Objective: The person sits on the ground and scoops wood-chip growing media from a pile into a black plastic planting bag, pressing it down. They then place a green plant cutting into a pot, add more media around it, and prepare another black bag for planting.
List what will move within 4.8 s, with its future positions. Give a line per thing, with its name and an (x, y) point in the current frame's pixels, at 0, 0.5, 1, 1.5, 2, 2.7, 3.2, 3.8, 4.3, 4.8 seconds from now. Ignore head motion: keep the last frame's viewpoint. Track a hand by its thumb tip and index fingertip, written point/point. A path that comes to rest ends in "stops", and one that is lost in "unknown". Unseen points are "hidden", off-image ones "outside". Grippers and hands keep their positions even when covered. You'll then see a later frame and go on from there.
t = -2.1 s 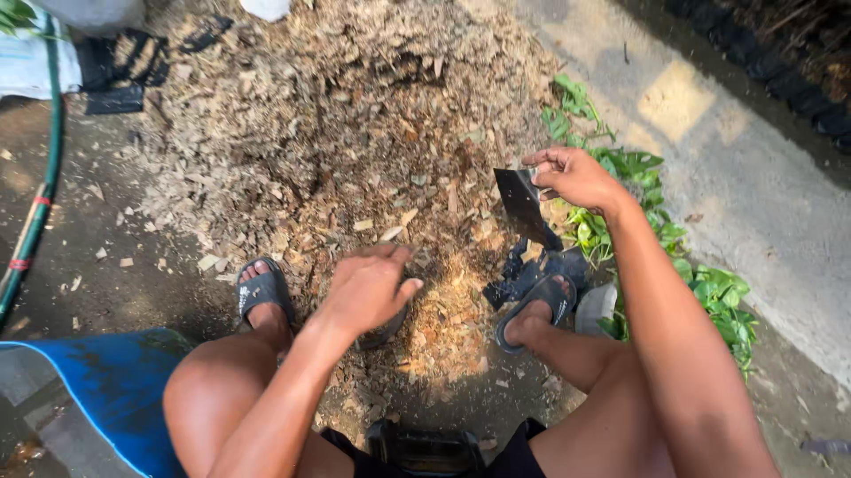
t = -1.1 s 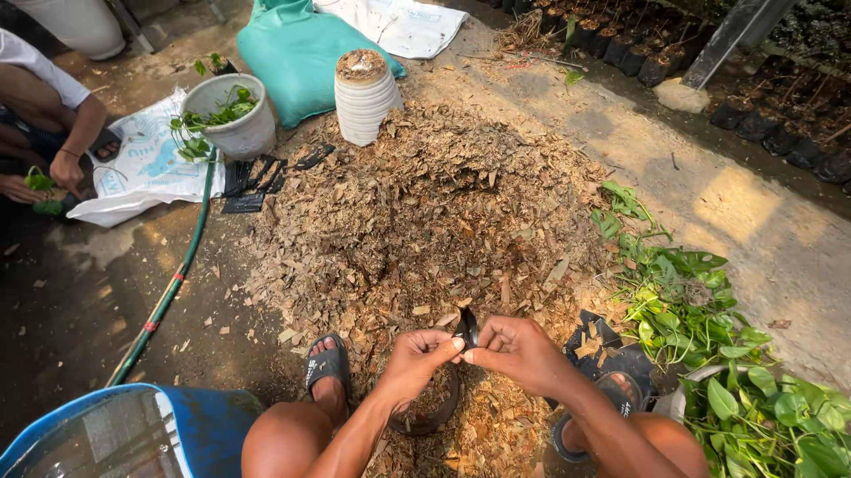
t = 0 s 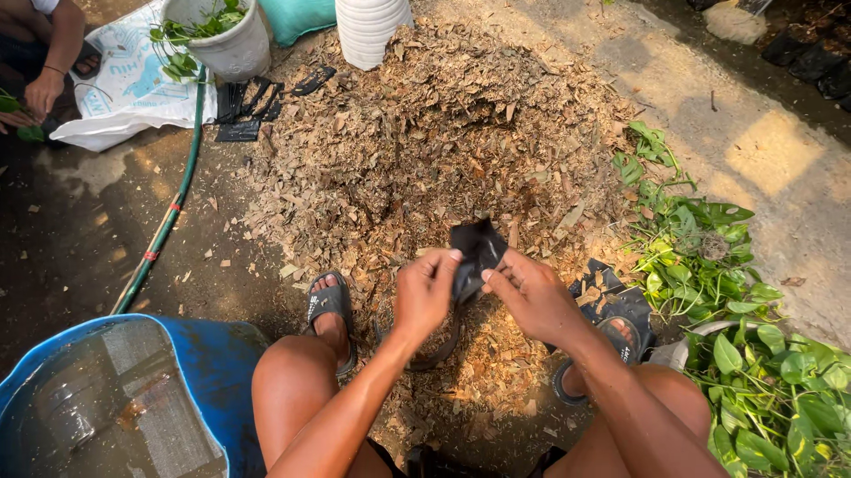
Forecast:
black plastic planting bag: (476, 256) (487, 249) (496, 237) (493, 240) (482, 229) (483, 247) (494, 249) (484, 246) (471, 233) (487, 233)
left hand: (455, 252)/(460, 260) (460, 255)/(462, 256) (473, 267)/(462, 283) (479, 274)/(465, 285) (467, 267)/(452, 288) (473, 289)/(459, 268) (474, 282)/(467, 277) (477, 267)/(464, 272) (491, 277)/(468, 281) (486, 284)/(482, 273)
right hand: (490, 275)/(492, 278) (477, 287)/(492, 294) (487, 281)/(484, 291) (509, 269)/(524, 284) (499, 286)/(507, 268) (485, 259)/(494, 268) (520, 233)/(513, 235) (487, 265)/(483, 256) (489, 262)/(487, 260) (496, 282)/(497, 282)

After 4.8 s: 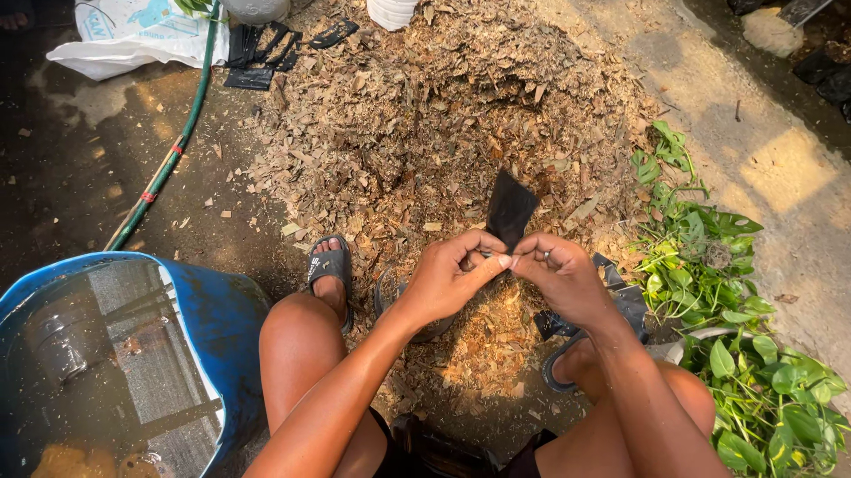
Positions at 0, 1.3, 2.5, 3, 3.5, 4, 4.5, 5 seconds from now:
black plastic planting bag: (509, 212) (517, 266) (477, 238) (493, 238) (492, 232) (498, 236) (472, 236) (505, 234)
left hand: (504, 264)/(500, 253) (497, 261)/(480, 272) (445, 207)/(446, 236) (466, 236)/(456, 248) (461, 234)/(453, 250) (484, 257)/(467, 262) (496, 269)/(476, 276) (467, 257)/(464, 207)
right hand: (511, 264)/(511, 264) (536, 238)/(539, 236) (511, 266)/(516, 252) (529, 252)/(538, 250) (505, 267)/(494, 255) (489, 269)/(494, 263) (470, 271)/(469, 267) (499, 256)/(498, 229)

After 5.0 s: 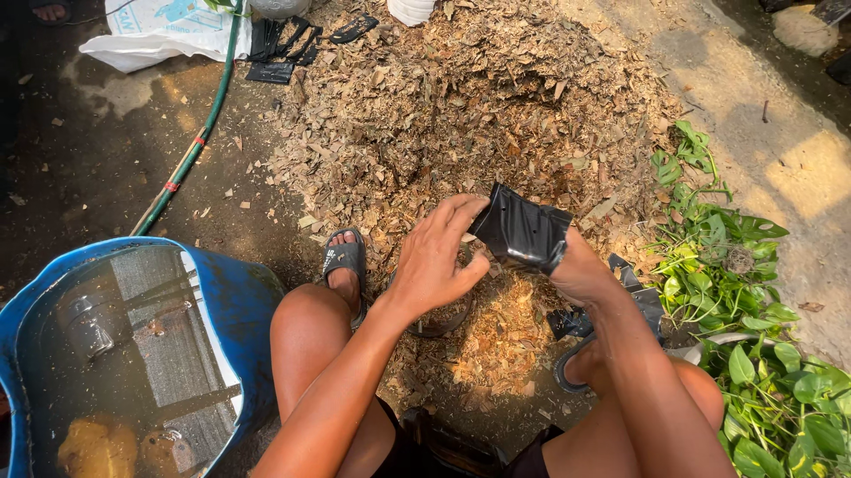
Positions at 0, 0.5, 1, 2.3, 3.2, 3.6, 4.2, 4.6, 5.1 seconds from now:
black plastic planting bag: (521, 230) (527, 228) (526, 229) (513, 255) (518, 268) (505, 270) (481, 260) (486, 256) (533, 270)
left hand: (483, 251)/(481, 201) (477, 230)/(476, 223) (476, 222)/(471, 218) (468, 240)/(464, 248) (481, 246)/(478, 236) (474, 254)/(471, 232) (450, 230)/(450, 220) (453, 212)/(460, 210) (490, 231)/(492, 229)
right hand: (514, 252)/(513, 225) (530, 242)/(519, 224) (538, 231)/(522, 218) (503, 277)/(508, 248) (512, 289)/(510, 258) (500, 289)/(503, 254) (495, 282)/(504, 275) (494, 275)/(500, 256) (526, 289)/(523, 266)

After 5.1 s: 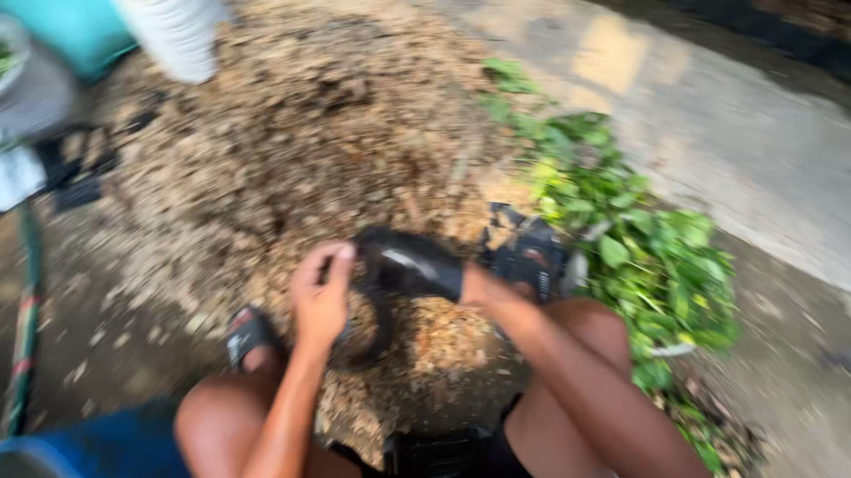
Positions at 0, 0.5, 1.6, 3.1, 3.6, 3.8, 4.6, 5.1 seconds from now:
black plastic planting bag: (410, 264) (408, 261) (410, 264) (387, 274) (332, 303) (307, 315) (159, 349) (211, 357)
left hand: (345, 254)/(348, 250) (339, 260)/(342, 262) (333, 246)/(347, 256) (389, 310)/(357, 269) (298, 302)/(301, 294) (260, 326)/(274, 315) (109, 375)/(114, 344) (148, 392)/(165, 347)
right hand: (416, 282)/(407, 261) (412, 273)/(391, 254) (432, 282)/(421, 263) (384, 264)/(374, 266) (365, 314)/(354, 293) (406, 314)/(398, 292) (370, 423)/(347, 420) (447, 310)/(429, 305)

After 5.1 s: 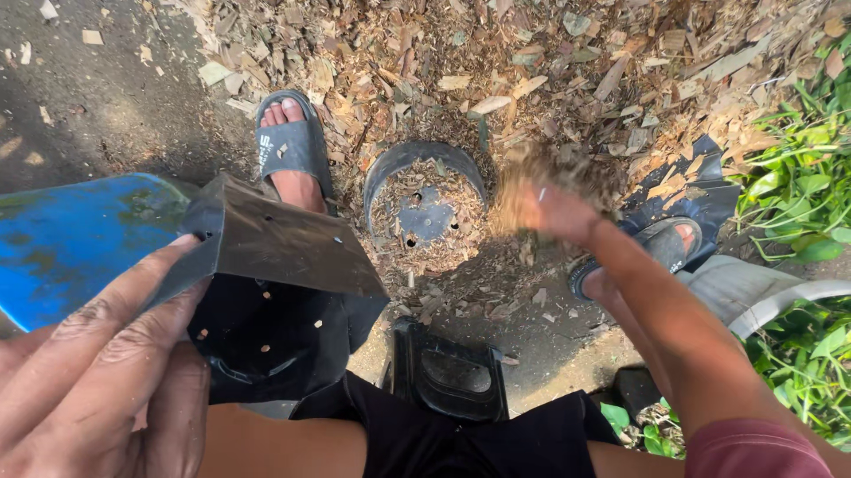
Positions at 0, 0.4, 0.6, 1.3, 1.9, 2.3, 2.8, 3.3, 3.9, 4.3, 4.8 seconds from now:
black plastic planting bag: (273, 292) (318, 302) (331, 312) (350, 320) (374, 321) (389, 312) (395, 311) (402, 311) (480, 229) (471, 197) (450, 201)
left hand: (157, 329)/(194, 258) (218, 349)/(247, 287) (246, 331)/(252, 305) (325, 224)/(325, 210) (327, 193)/(323, 179) (344, 342)/(348, 317) (361, 325)/(370, 292) (362, 332)/(387, 273) (428, 236)/(459, 189) (439, 213)/(449, 164) (430, 206)/(427, 150)
right hand: (529, 216)/(512, 197) (504, 212)/(499, 165) (583, 151)/(544, 133) (438, 109)/(423, 103) (520, 108)/(555, 5) (561, 70)/(571, 73) (508, 94)/(530, 33) (525, 134)/(525, 85) (639, 104)/(727, 37) (542, 206)/(605, 137) (450, 199)/(499, 152)

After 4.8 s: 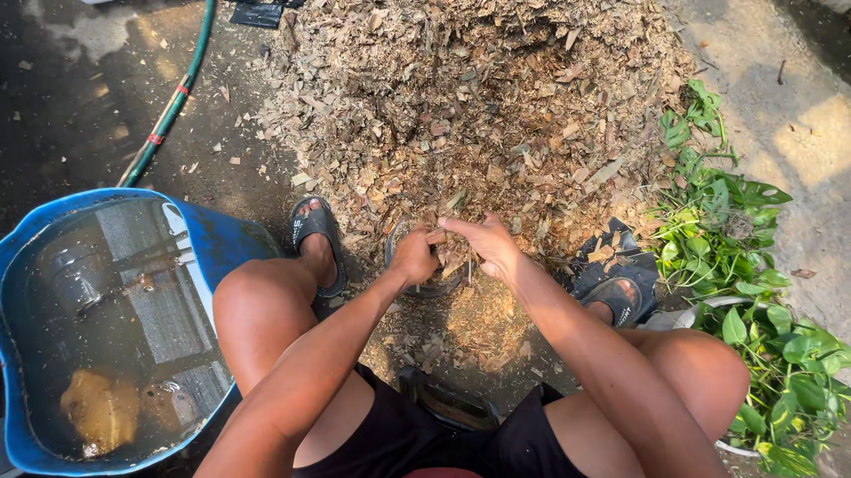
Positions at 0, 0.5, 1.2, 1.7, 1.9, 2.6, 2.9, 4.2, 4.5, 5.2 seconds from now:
left hand: (432, 257)/(430, 221) (426, 262)/(426, 231) (423, 253)/(415, 225) (429, 266)/(416, 240) (427, 265)/(423, 245) (437, 270)/(431, 270) (430, 260)/(416, 249) (434, 250)/(417, 239) (426, 256)/(415, 234) (434, 263)/(423, 243)
right hand: (444, 223)/(476, 216) (439, 225)/(443, 212) (449, 253)/(437, 254) (442, 253)/(439, 247) (450, 269)/(453, 269) (461, 270)/(463, 273) (446, 250)/(440, 253) (447, 255)/(439, 262) (451, 253)/(440, 253) (455, 258)/(446, 262)

